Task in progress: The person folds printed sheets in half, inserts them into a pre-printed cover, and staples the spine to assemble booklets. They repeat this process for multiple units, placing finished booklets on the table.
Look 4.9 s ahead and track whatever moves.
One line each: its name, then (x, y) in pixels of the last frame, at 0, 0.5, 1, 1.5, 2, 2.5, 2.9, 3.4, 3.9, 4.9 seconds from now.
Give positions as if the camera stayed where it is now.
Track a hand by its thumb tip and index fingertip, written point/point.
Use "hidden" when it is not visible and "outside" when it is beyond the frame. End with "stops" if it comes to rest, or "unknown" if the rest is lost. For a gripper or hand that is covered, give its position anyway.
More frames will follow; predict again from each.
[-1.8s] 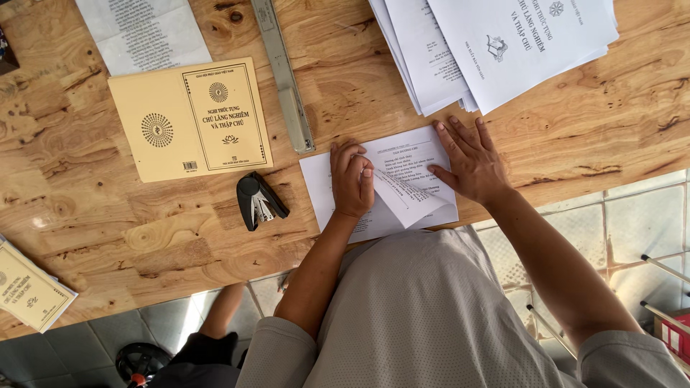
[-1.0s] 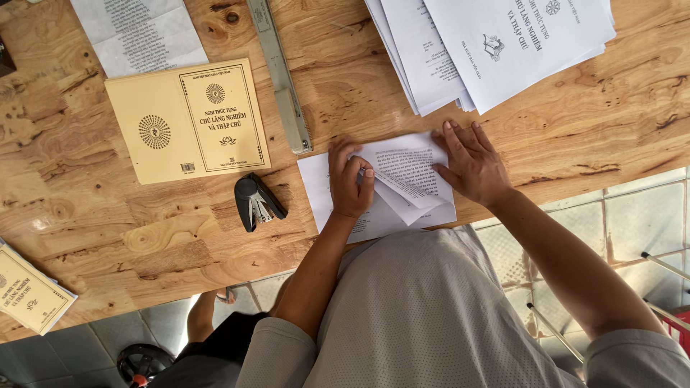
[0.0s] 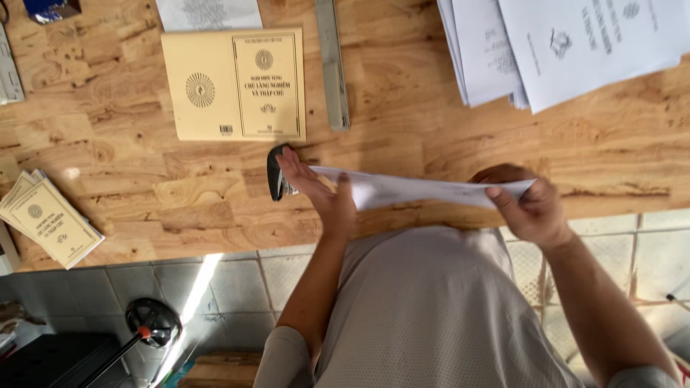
white printed sheets: (423, 191) (426, 170) (381, 208) (247, 204) (275, 186) (274, 195) (271, 221) (84, 218) (241, 208) (223, 189)
yellow booklet cover: (234, 85) (234, 85) (234, 85) (234, 85) (234, 85) (247, 94) (234, 170) (72, 260) (223, 171) hidden
black stapler: (280, 172) (280, 172) (280, 172) (274, 161) (350, 162) (355, 172) stops
left hand: (342, 176)/(303, 150) (366, 187)/(353, 171) (319, 215)/(309, 204) (205, 211)/(208, 205) (230, 188)/(236, 184) (224, 189)/(236, 187) (189, 179)/(233, 188) (126, 308)/(127, 270) (202, 198)/(164, 177) (178, 198)/(167, 185)
right hand: (488, 188)/(485, 183) (483, 177)/(494, 172) (458, 185)/(462, 169) (282, 175)/(297, 137) (343, 158)/(350, 131) (241, 137)/(238, 98) (251, 212)/(238, 193) (164, 300)/(153, 242) (281, 201)/(284, 192) (268, 200)/(276, 188)

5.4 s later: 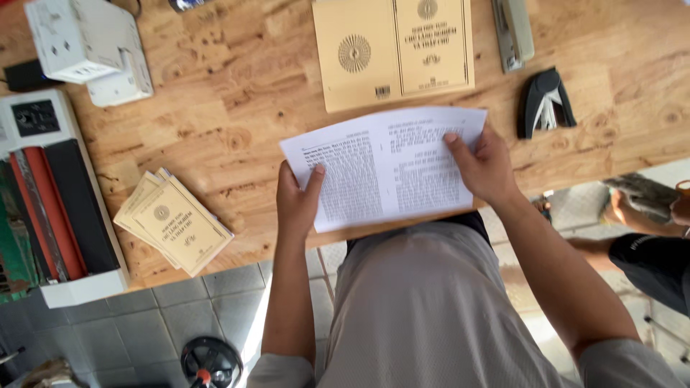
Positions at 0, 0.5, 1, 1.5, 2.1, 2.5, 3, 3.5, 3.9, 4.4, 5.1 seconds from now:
left hand: (321, 165)/(301, 154) (402, 124)/(397, 116) (394, 131)/(393, 138) (402, 134)/(390, 143) (407, 133)/(392, 143) (406, 135)/(391, 147) (407, 134)/(400, 138) (404, 134)/(394, 143) (404, 135)/(390, 151) (404, 136)/(389, 153) (400, 136)/(393, 140)
right hand: (449, 138)/(449, 127) (441, 141)/(444, 137) (452, 118)/(448, 134) (445, 130)/(443, 131) (452, 125)/(448, 132) (449, 131)/(446, 132) (450, 130)/(447, 131) (454, 124)/(448, 135) (447, 135)/(446, 132) (444, 139)/(445, 130) (452, 128)/(445, 137)

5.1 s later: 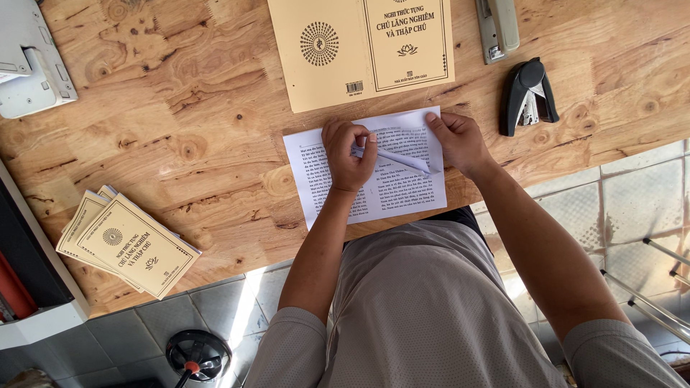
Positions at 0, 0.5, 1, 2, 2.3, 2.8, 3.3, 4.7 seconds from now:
white printed sheets: (367, 168) (367, 168) (368, 170) (395, 132) (385, 126) (378, 115) (323, 155) (367, 187)
yellow booklet cover: hidden hidden (401, 123) (337, 156) (341, 153) (347, 148) (353, 143) (365, 170)
left hand: (373, 133)/(366, 137) (376, 133)/(370, 143) (375, 133)/(364, 145) (313, 174)/(310, 167) (319, 168)/(316, 165) (319, 153)/(316, 148) (344, 185)/(336, 165) (358, 184)/(351, 167)
right hand: (427, 119)/(419, 127) (430, 117)/(423, 129) (428, 123)/(419, 125) (472, 137)/(476, 130) (452, 142)/(455, 135) (446, 130)/(449, 117) (362, 213)/(371, 177) (380, 186)/(381, 151)

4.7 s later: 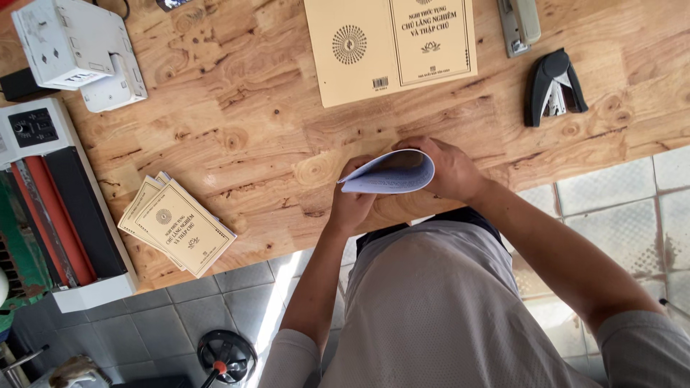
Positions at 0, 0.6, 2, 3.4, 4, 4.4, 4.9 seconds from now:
white printed sheets: (390, 180) (396, 160) hidden hidden hidden hidden hidden
black stapler: (554, 86) (554, 86) (554, 86) (560, 83) (439, 171) (428, 119) (433, 75)
left hand: (382, 178)/(375, 161) (387, 179)/(363, 166) (376, 175)/(366, 170) (434, 204)/(401, 145) (439, 203)/(407, 141) (440, 203)/(407, 143) (437, 199)/(403, 139)
right hand: (403, 178)/(404, 143) (397, 161)/(403, 116) (395, 161)/(401, 120) (532, 103)/(592, 78) (439, 192)/(428, 168) (435, 145)/(425, 113) (430, 104)/(424, 61)

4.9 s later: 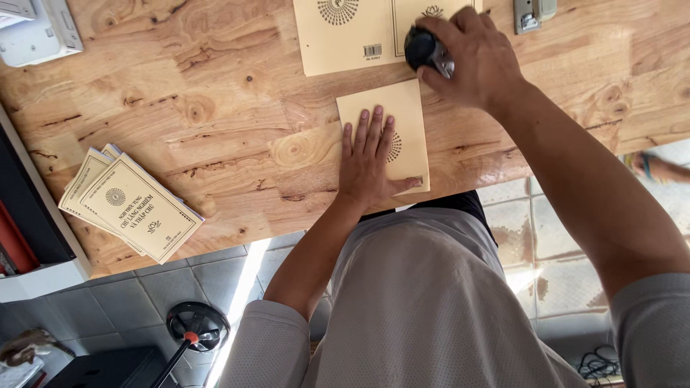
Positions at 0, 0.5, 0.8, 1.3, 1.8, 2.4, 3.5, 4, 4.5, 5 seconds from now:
white printed sheets: hidden hidden hidden hidden hidden hidden hidden hidden (395, 150) (379, 174)
yellow booklet cover: (384, 140) (385, 143) (384, 143) (382, 140) (383, 139) (383, 140) (398, 130) (389, 126) (390, 141) (338, 167)
black stapler: (429, 51) (412, 76) (419, 87) (440, 86) (426, 151) (428, 188) (555, 113) (563, 111) (486, 145) (509, 125)
left hand: (419, 184)/(388, 118) (403, 164)/(387, 120) (394, 159)/(389, 118) (397, 158)/(391, 117) (398, 160)/(391, 119) (395, 161)/(389, 119) (435, 145)/(397, 131) (392, 149)/(374, 131) (335, 199)/(337, 186) (312, 210)/(314, 198)
right hand: (420, 82)/(417, 32) (406, 99)/(405, 62) (417, 108)/(412, 72) (431, 96)/(435, 62) (421, 166)/(417, 136) (429, 206)/(418, 177) (598, 95)/(552, 77) (604, 76)/(531, 79) (498, 138)/(485, 122) (515, 117)/(512, 106)

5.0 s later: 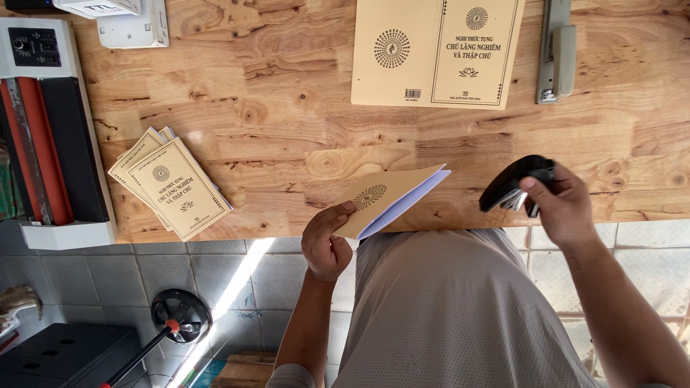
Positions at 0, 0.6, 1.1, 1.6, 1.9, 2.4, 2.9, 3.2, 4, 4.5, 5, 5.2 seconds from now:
yellow booklet cover: (383, 197) (223, 179) (176, 187) (184, 193) stops
black stapler: (519, 184) (605, 158) (643, 157) stops
yellow booklet cover: (436, 50) (436, 50) (436, 50) (433, 60) (429, 64) (422, 88) (424, 82) (426, 87) (363, 187) (284, 192) (418, 156) (415, 157)
white printed sheets: outside outside outside outside outside outside outside outside (426, 135) (419, 150) (490, 175) (484, 193)
left hand: (338, 225)/(342, 215) (202, 206)/(207, 198) (212, 168)/(187, 159) (444, 130)/(445, 90) (432, 134)/(432, 95) (425, 146)/(422, 109) (429, 148)/(430, 103) (432, 150)/(435, 103) (378, 237)/(373, 203) (262, 236)/(261, 222) (424, 202)/(421, 184) (413, 205)/(422, 187)
right hand: (525, 179)/(524, 169) (619, 138)/(614, 132) (585, 115)/(626, 96) outside outside outside unknown

